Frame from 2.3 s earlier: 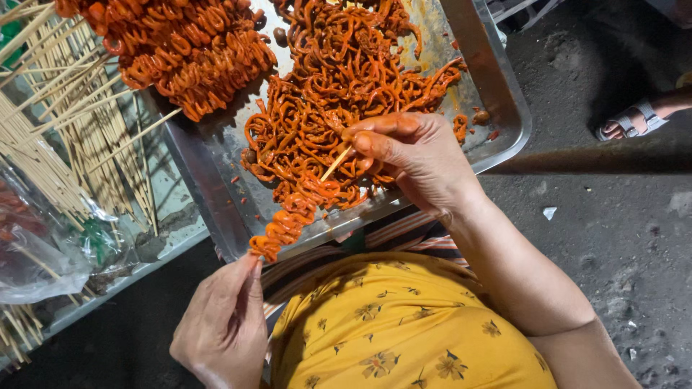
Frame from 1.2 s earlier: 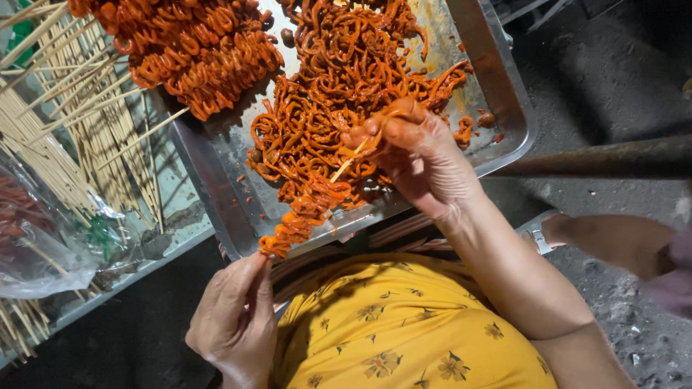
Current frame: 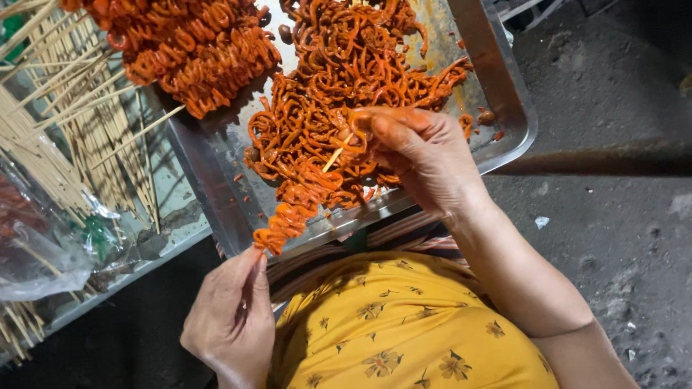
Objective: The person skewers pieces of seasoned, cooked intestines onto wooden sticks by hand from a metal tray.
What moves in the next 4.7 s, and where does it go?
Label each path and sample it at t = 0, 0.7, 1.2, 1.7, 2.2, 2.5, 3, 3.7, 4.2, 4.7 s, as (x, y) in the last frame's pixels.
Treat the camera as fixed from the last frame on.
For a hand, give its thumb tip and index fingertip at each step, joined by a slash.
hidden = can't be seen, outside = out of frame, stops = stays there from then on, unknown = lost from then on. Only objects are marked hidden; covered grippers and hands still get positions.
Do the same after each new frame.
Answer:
long orange intestine strand: (355, 138) (353, 154) (334, 159) (342, 150) (347, 155) (346, 155) (339, 156) (342, 157) (343, 162) (327, 158)
left hand: (261, 255)/(249, 247) (264, 252)/(253, 244) (256, 258)/(243, 249) (256, 259)/(244, 250) (261, 258)/(252, 252) (258, 262)/(247, 253) (249, 263)/(238, 253) (254, 266)/(245, 255) (255, 261)/(247, 253) (246, 258)/(233, 249)
right hand: (385, 127)/(367, 116) (379, 149)/(370, 138) (356, 183)/(342, 150) (388, 135)/(389, 123) (379, 125)/(373, 113) (376, 125)/(373, 113) (380, 123)/(358, 123) (374, 136)/(362, 127) (358, 155)/(352, 147) (357, 172)/(347, 155)

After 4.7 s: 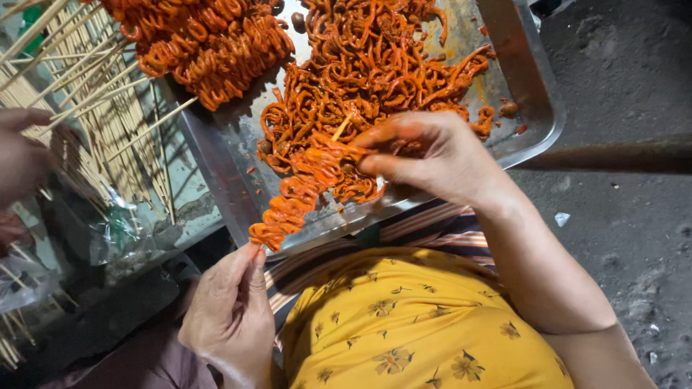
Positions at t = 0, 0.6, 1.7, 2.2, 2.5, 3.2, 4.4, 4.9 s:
wooden skewer loaded with orange intestines: (297, 196) (312, 198) (308, 195) (310, 195) (310, 195) (324, 194) (321, 198) (316, 191)
long orange intestine strand: (339, 152) (357, 148) (358, 143) (361, 143) (360, 139) (366, 150) (359, 150) (352, 150)
left hand: (258, 252)/(245, 243) (268, 254)/(259, 246) (265, 253)/(255, 247) (269, 254)/(259, 244) (267, 253)/(257, 247) (282, 255)/(273, 245) (272, 260)/(266, 250) (268, 253)/(262, 245)
right hand: (371, 167)/(361, 149) (392, 122)/(391, 106) (389, 117)/(369, 103) (390, 123)/(379, 110) (380, 130)/(374, 116) (395, 121)/(395, 102) (394, 131)/(391, 117) (379, 132)/(368, 123)

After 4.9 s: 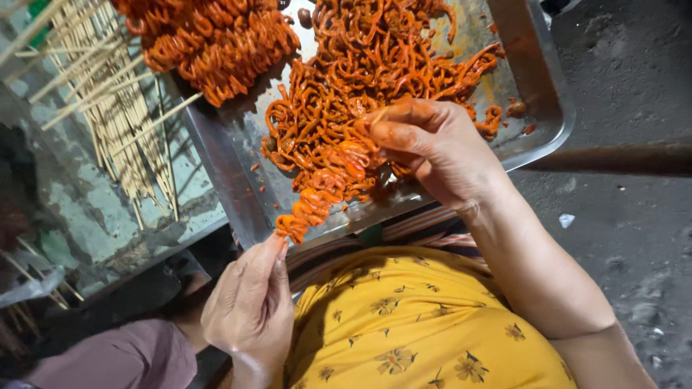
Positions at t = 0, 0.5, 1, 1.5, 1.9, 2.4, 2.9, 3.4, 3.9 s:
wooden skewer loaded with orange intestines: (324, 186) (311, 182) (309, 185) (282, 191) (319, 188) (328, 184) (321, 182) stops
long orange intestine strand: (361, 145) (352, 139) (349, 139) (334, 146) (373, 138) (369, 135) stops
left hand: (277, 247)/(271, 239) (266, 247)/(254, 239) (261, 255)/(251, 247) (244, 257)/(231, 252) (268, 254)/(261, 247) (274, 253)/(269, 246) (268, 249)/(263, 240) stops
right hand: (388, 127)/(378, 117) (387, 140)/(379, 129) (385, 130)/(377, 118) (364, 156)/(350, 146) (409, 115)/(403, 110) (397, 120)/(389, 106) (389, 120)/(379, 107) (387, 112)/(377, 103) (384, 124)/(370, 116)

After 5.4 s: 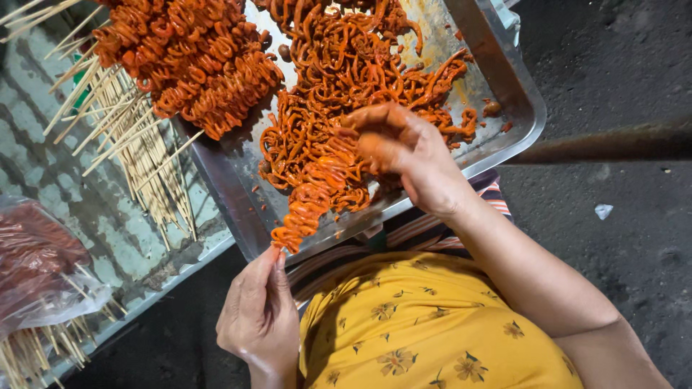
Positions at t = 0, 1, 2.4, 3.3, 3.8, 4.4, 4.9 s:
wooden skewer loaded with orange intestines: (317, 190) (341, 169) (195, 73) stops
left hand: (278, 258)/(270, 251) (294, 243)/(286, 236) (128, 142)/(112, 118) (239, 324)/(230, 322) outside (188, 207)/(184, 201) (212, 175)/(209, 176)
right hand: (368, 143)/(359, 125) (358, 180)/(346, 136) (382, 177)/(368, 154) (390, 160)/(367, 119) (402, 167)/(373, 139) (404, 154)/(397, 138) (406, 157)/(396, 143)

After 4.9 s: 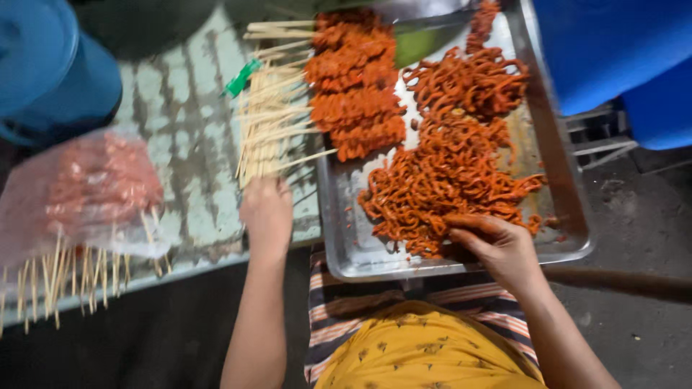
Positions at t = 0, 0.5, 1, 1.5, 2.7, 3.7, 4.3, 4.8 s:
thin wooden skewer: hidden (213, 148) (298, 236) (314, 225) (409, 236) (398, 243) (390, 240) (392, 240)
short orange intestine piece: hidden hidden hidden (413, 256) (433, 222) (427, 215) (425, 211) (417, 204)
left hand: (283, 183)/(279, 184) (232, 200)/(231, 198) (302, 281)/(291, 273) (315, 269)/(303, 265) (365, 289)/(369, 266) (348, 300)/(361, 269) (359, 281)/(358, 265) (358, 286)/(360, 267)
right hand: (453, 229)/(447, 217) (445, 235)/(439, 221) (430, 244)/(423, 241) (417, 257)/(412, 251) (453, 209)/(439, 204) (447, 210)/(441, 201) (444, 211)/(438, 197) (440, 198)/(427, 190)

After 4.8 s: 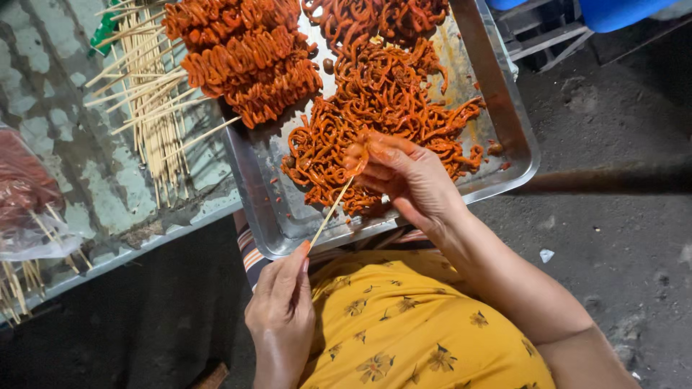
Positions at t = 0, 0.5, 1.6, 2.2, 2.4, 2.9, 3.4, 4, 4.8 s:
thin wooden skewer: (334, 206) (328, 203) (325, 196) (266, 211) (266, 208) (268, 207) (264, 209) (265, 211) (279, 214)
short orange intestine piece: (358, 158) (358, 166) (328, 190) (270, 203) (270, 200) (271, 200) (268, 204) (270, 205) (283, 207)
left hand: (306, 265)/(302, 245) (301, 262)/(296, 241) (291, 254)/(287, 239) (244, 268)/(233, 255) (242, 265)/(232, 254) (245, 264)/(236, 252) (241, 267)/(234, 256) (246, 268)/(237, 257) (253, 264)/(247, 254)
right hand: (381, 147)/(366, 139) (372, 161)/(365, 149) (348, 187)/(342, 170) (337, 186)/(329, 172) (347, 185)/(347, 172) (418, 152)/(410, 130) (420, 166)/(405, 146) (416, 164)/(408, 150) (421, 190)/(402, 163)

